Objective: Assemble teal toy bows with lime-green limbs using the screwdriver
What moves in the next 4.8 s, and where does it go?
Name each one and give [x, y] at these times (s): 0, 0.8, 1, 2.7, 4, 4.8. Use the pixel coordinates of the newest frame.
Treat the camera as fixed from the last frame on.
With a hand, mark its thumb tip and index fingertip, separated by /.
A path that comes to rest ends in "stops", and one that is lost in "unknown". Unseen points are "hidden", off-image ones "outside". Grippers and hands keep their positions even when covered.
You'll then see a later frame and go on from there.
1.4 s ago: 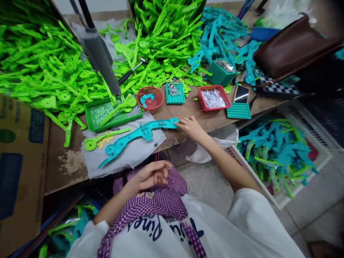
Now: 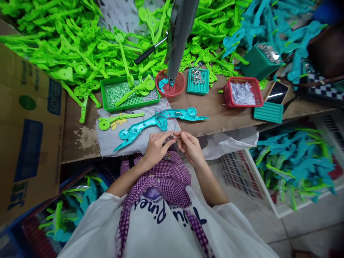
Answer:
teal bow body half: [161, 119] [161, 119] [161, 119] [161, 119] [147, 125] [150, 122]
thin wire with small light: [174, 135] [124, 146] [132, 144] [149, 141] hidden hidden
left hand: [175, 141]/[174, 132] [126, 145]/[127, 143] [139, 144]/[142, 146] [151, 140]/[152, 142] [134, 131]/[133, 122] [144, 124]/[140, 126]
right hand: [180, 133]/[173, 134] [160, 111]/[156, 97] [139, 153]/[128, 136] [154, 143]/[154, 151] unknown

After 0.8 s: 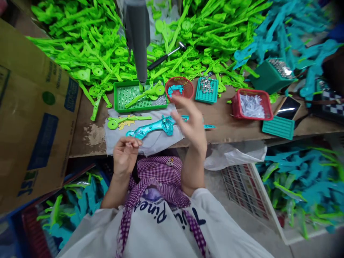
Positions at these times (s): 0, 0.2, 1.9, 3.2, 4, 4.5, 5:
teal bow body half: [167, 125] [167, 125] [167, 125] [154, 127] [157, 124] stops
thin wire with small light: [134, 145] [141, 143] [157, 143] hidden hidden hidden hidden
left hand: [133, 144]/[133, 142] [146, 145]/[148, 147] [156, 142]/[157, 144] [140, 132]/[140, 123] [151, 126]/[146, 128] [152, 128]/[149, 132] [151, 128]/[150, 132]
right hand: [169, 115]/[167, 101] [145, 153]/[136, 136] [160, 146]/[158, 154] unknown

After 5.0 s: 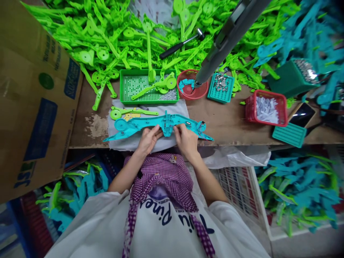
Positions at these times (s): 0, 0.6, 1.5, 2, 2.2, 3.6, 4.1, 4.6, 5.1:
teal bow body half: [167, 123] [166, 122] [164, 122] [164, 124] [163, 125] [159, 127] [158, 128] [158, 127] [155, 128]
left hand: [161, 125]/[158, 128] [165, 127]/[165, 127] [164, 130]/[160, 125] [166, 133]/[162, 128] [165, 134]/[162, 130] [145, 131]/[143, 131] [143, 130]/[142, 130] [141, 127]/[139, 128] [138, 127]/[136, 130]
right hand: [174, 127]/[174, 129] [172, 124]/[172, 126] [170, 126]/[168, 122] [167, 126]/[166, 127] [166, 127]/[165, 128] [167, 130]/[163, 125] [164, 130]/[162, 130] [164, 131]/[162, 128] [164, 132]/[162, 127]

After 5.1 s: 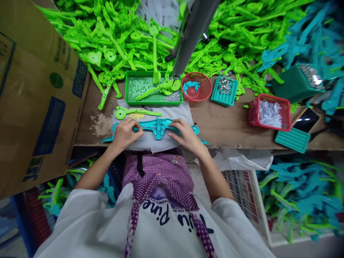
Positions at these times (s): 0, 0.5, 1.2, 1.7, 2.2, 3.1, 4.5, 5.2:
teal bow body half: [159, 128] [157, 126] [156, 126] [156, 126] [156, 126] [162, 127] [180, 129] [179, 128]
left hand: [142, 126]/[140, 129] [139, 125]/[137, 127] [122, 131]/[120, 133] [119, 120]/[118, 123] unknown
right hand: [167, 132]/[165, 127] [173, 131]/[160, 129] [183, 128]/[177, 121] [190, 120]/[190, 121] [163, 116]/[162, 112] [187, 133]/[187, 136] [180, 128]/[180, 118] [180, 128]/[180, 118]

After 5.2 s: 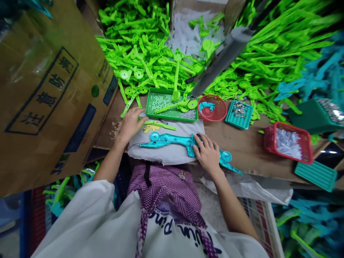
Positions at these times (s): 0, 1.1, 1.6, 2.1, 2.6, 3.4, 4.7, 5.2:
lime-green bow limb: [153, 123] [155, 123] [155, 123] [143, 122] [152, 113] [131, 134] stops
lime-green bow limb: [175, 106] [157, 115] [168, 117] [188, 103] stops
lime-green bow limb: hidden hidden hidden hidden hidden [121, 97] [144, 114] [149, 128]
left hand: [144, 117]/[143, 109] [146, 116]/[148, 116] [143, 119]/[144, 113] [135, 120]/[135, 122] [132, 114]/[133, 125] [125, 95]/[127, 91] [140, 126]/[146, 127] [149, 150]/[149, 152]
right hand: [194, 145]/[194, 135] [186, 141]/[182, 134] [184, 125]/[182, 120] [196, 113]/[196, 112] [158, 125]/[158, 120] [143, 117]/[140, 114] [155, 138]/[150, 130] [157, 144]/[153, 133]

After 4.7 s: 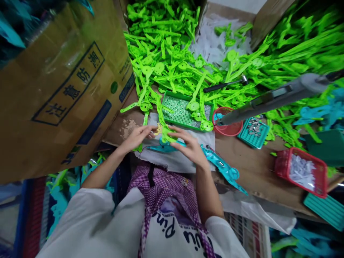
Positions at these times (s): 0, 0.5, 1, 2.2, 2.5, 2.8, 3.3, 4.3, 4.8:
lime-green bow limb: [162, 120] [161, 133] [155, 135] [152, 136] [153, 140] [153, 140] [152, 142] [153, 143] [149, 138]
left hand: [153, 130]/[158, 131] [157, 154]/[156, 156] [154, 158]/[156, 158] [156, 154]/[156, 155] [148, 134]/[151, 130] [148, 127]/[153, 127] [151, 130]/[151, 128] stops
right hand: [168, 146]/[164, 136] [166, 150]/[163, 138] [163, 152]/[159, 143] [155, 154]/[152, 149] [156, 134]/[157, 136] [152, 128]/[152, 129] [151, 130]/[153, 131] [154, 129]/[155, 131] [152, 138]/[151, 137]

